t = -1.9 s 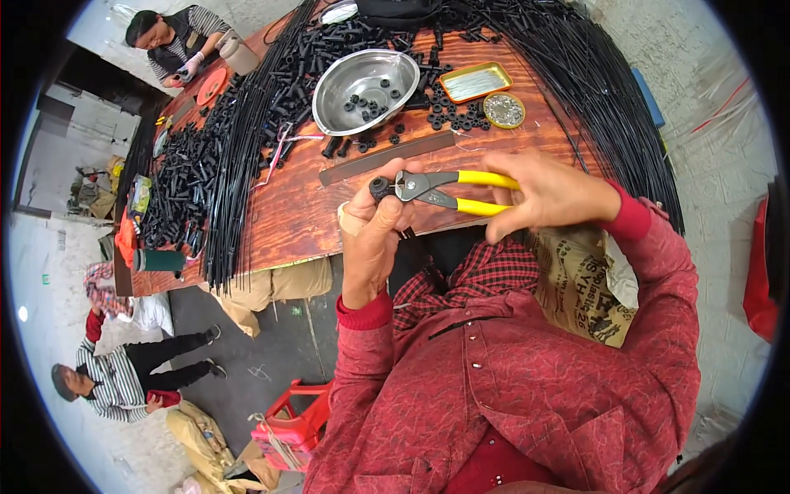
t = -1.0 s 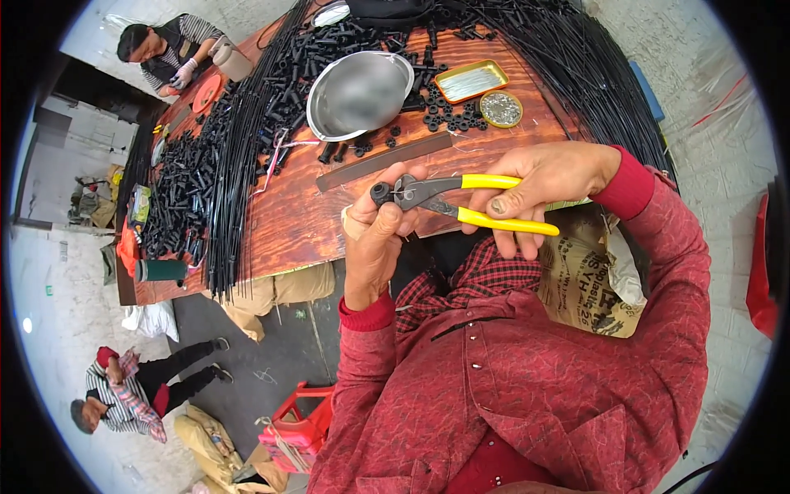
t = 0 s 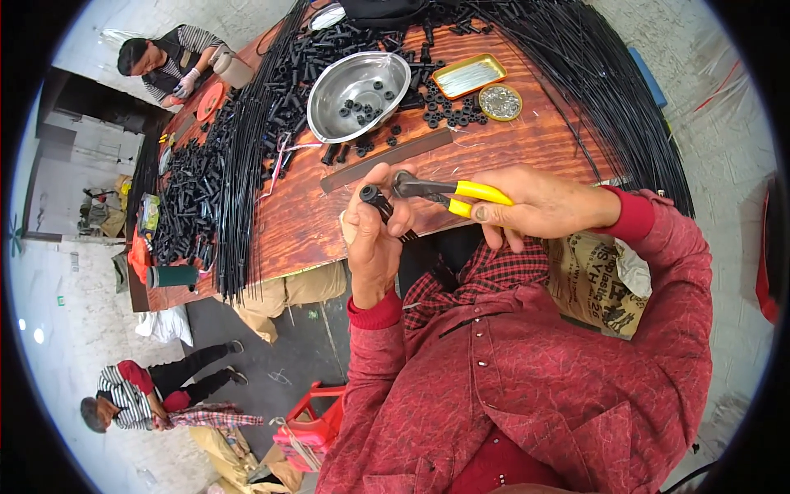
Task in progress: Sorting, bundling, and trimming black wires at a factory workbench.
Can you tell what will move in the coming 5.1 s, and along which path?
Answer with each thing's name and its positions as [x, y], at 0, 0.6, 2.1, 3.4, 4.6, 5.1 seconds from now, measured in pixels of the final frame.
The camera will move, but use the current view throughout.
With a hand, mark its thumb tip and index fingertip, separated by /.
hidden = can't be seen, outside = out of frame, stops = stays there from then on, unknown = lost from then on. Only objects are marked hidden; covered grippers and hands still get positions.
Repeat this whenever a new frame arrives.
yellow-handled cutting pliers: [452, 196] [455, 191] [443, 201] [468, 208] [460, 194] [458, 189]
left hand: [361, 207]/[379, 160] [369, 199]/[394, 167] [370, 198]/[374, 165] [385, 212]/[403, 176] [386, 204]/[392, 165] [389, 204]/[393, 167]
right hand: [474, 211]/[468, 218] [481, 206]/[475, 214] [459, 219]/[451, 222] [500, 226]/[475, 231] [484, 205]/[472, 211] [479, 192]/[472, 203]

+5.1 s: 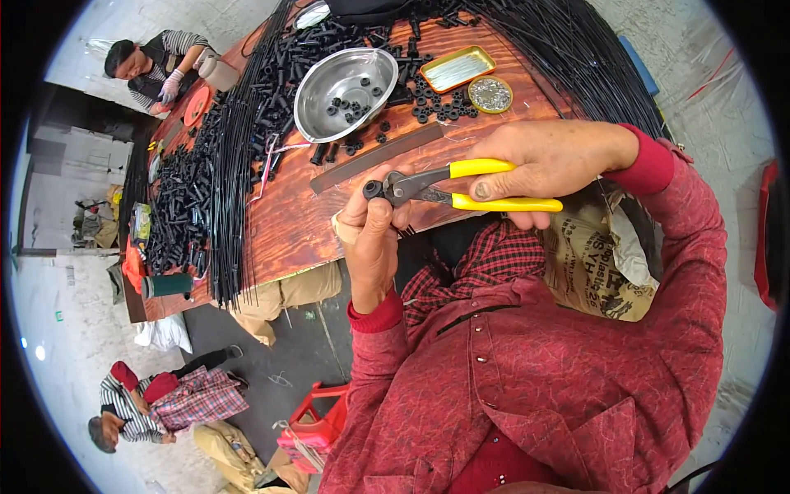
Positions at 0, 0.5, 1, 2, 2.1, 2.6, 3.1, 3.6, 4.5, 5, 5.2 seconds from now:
yellow-handled cutting pliers: [451, 186] [465, 240] [507, 81] [479, 77] [484, 73] [501, 69] [458, 179] [444, 229] [441, 138] [430, 148] [435, 154]
black rod bundle with plastic hub: [378, 194] [383, 206] [371, 200] [385, 189] [387, 186] [398, 176] [416, 173] [403, 196] [393, 190] stops
left hand: [380, 204]/[383, 165] [373, 218]/[395, 183] [366, 211]/[373, 170] [379, 196]/[388, 161] [380, 192]/[395, 160] [392, 179]/[405, 155] [438, 176]/[430, 161] [432, 199]/[426, 178] [414, 194]/[406, 172] [407, 186]/[403, 169] [412, 186]/[409, 175]
right hand: [472, 189]/[465, 199] [487, 237]/[493, 275] [510, 119]/[502, 120] [488, 91]/[500, 88] [488, 90]/[500, 88] [493, 91]/[487, 89] [461, 174]/[462, 156] [451, 198]/[452, 183] [428, 178]/[438, 184] [415, 181]/[416, 187] [417, 189]/[422, 186]

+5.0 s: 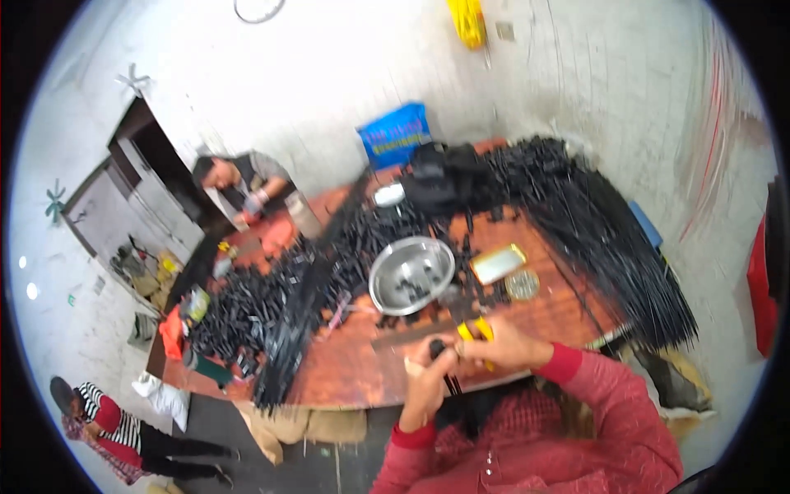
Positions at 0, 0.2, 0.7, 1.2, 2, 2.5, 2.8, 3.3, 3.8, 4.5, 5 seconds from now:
yellow-handled cutting pliers: [472, 326] [474, 327] [476, 345] [482, 317] [473, 312] [471, 316] [473, 311] [500, 336] [496, 339] [479, 328] [489, 322]
black rod bundle with plastic hub: [439, 353] [440, 355] [437, 355] [439, 350] [440, 347] [441, 345] [442, 345] [444, 341] [442, 343] [431, 337] [443, 335]
left hand: [452, 352]/[451, 340] [456, 352]/[454, 344] [451, 350]/[454, 350] [447, 349]/[455, 341] [441, 351]/[444, 327] [445, 349]/[445, 325] [443, 347]/[445, 320] [450, 341]/[455, 330] [446, 345]/[454, 335] [422, 331]/[438, 312] [439, 335]/[455, 324]
right hand: [459, 348]/[459, 353] [459, 354]/[463, 353] [468, 359]/[471, 343] [464, 349]/[468, 346] [453, 337]/[455, 347] [453, 337]/[455, 345] [459, 333]/[460, 343] [500, 350]/[515, 343] [493, 349]/[506, 362] [478, 343]/[480, 330] [495, 336]/[501, 324]

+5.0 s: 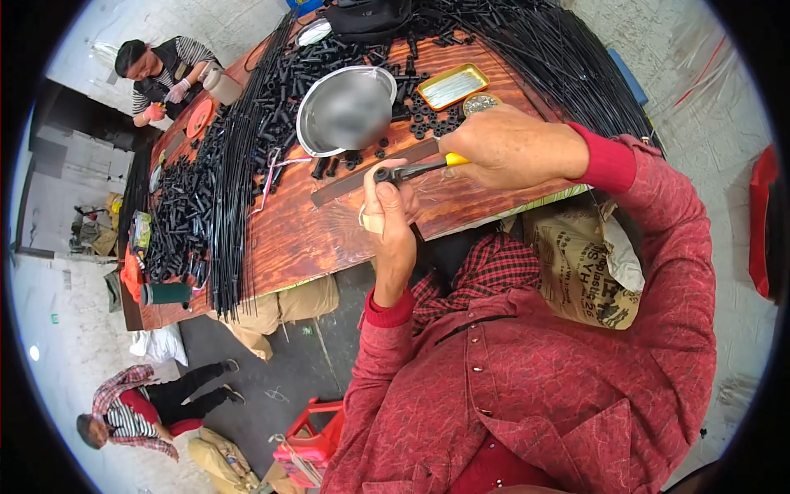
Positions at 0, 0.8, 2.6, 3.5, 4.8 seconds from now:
yellow-handled cutting pliers: [447, 161] [465, 184] [471, 184] stops
black rod bundle with plastic hub: [388, 180] [262, 218] hidden hidden hidden
bunch of loose black wire ribs: hidden hidden [601, 84] [606, 50] [424, 83]
left hand: [382, 180]/[402, 163] [277, 230]/[280, 218] [347, 213]/[353, 205] [337, 214]/[343, 212] [353, 251]/[358, 249]
right hand: [458, 175]/[463, 160] [473, 201]/[471, 173] [609, 89]/[614, 91] [610, 57]/[616, 58] [428, 121]/[415, 125]

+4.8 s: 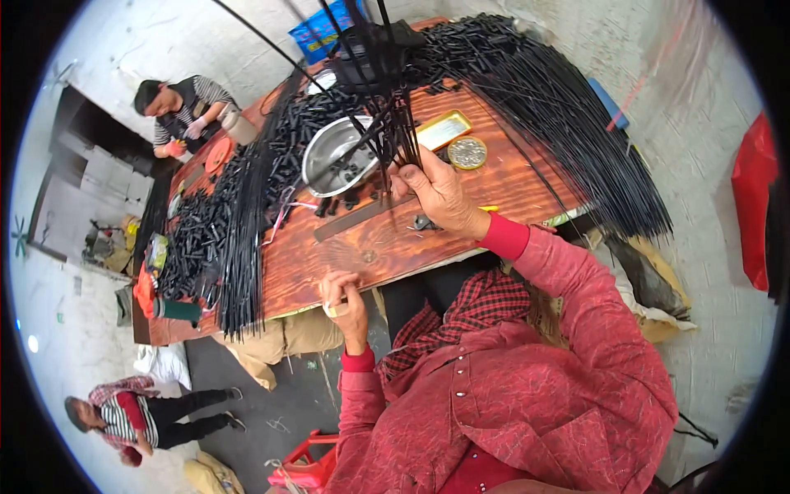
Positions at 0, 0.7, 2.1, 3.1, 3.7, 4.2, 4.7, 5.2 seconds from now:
bunch of loose black wire ribs: [397, 130] [332, 256] [344, 209] [363, 136] [303, 208] [324, 267] [303, 274] [316, 262]
left hand: [348, 278]/[353, 277] [358, 281]/[353, 255] [287, 255]/[293, 243] [226, 220]/[247, 213] [223, 273]/[223, 253] [266, 308]/[263, 285] [287, 285]/[294, 266] [305, 262]/[319, 238]
right hand: [400, 162]/[392, 165] [360, 268]/[353, 248] [359, 203]/[353, 192] [408, 174]/[410, 175] [355, 225]/[342, 231] [346, 268]/[339, 273] [336, 261]/[335, 258] [340, 270]/[344, 272]

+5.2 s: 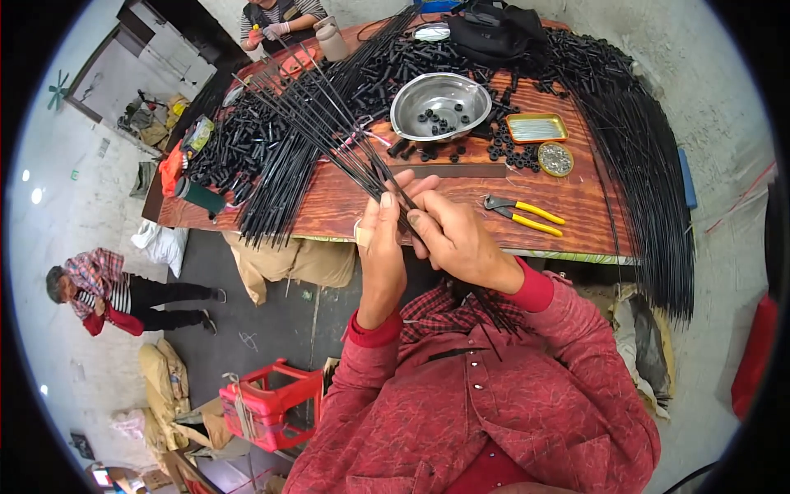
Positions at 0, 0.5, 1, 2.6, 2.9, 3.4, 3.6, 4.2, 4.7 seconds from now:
bunch of loose black wire ribs: [393, 198] [394, 195] [407, 187] [418, 185] [419, 185] [424, 186] [422, 186] [410, 190] [410, 191]
left hand: [383, 193]/[404, 175] [388, 192]/[407, 172] [398, 191]/[414, 183] [416, 193]/[424, 191] [411, 190]/[417, 183] [417, 191]/[424, 190] [420, 191]/[426, 191] [419, 197]/[424, 187] [418, 196]/[419, 184]
right hand: [415, 216]/[416, 219] [417, 209]/[417, 210] [423, 197]/[428, 193] [440, 196]/[444, 198] [445, 196]/[444, 203] [448, 196]/[441, 207] [445, 205]/[442, 209] [440, 218]/[439, 215] [443, 217]/[454, 218]

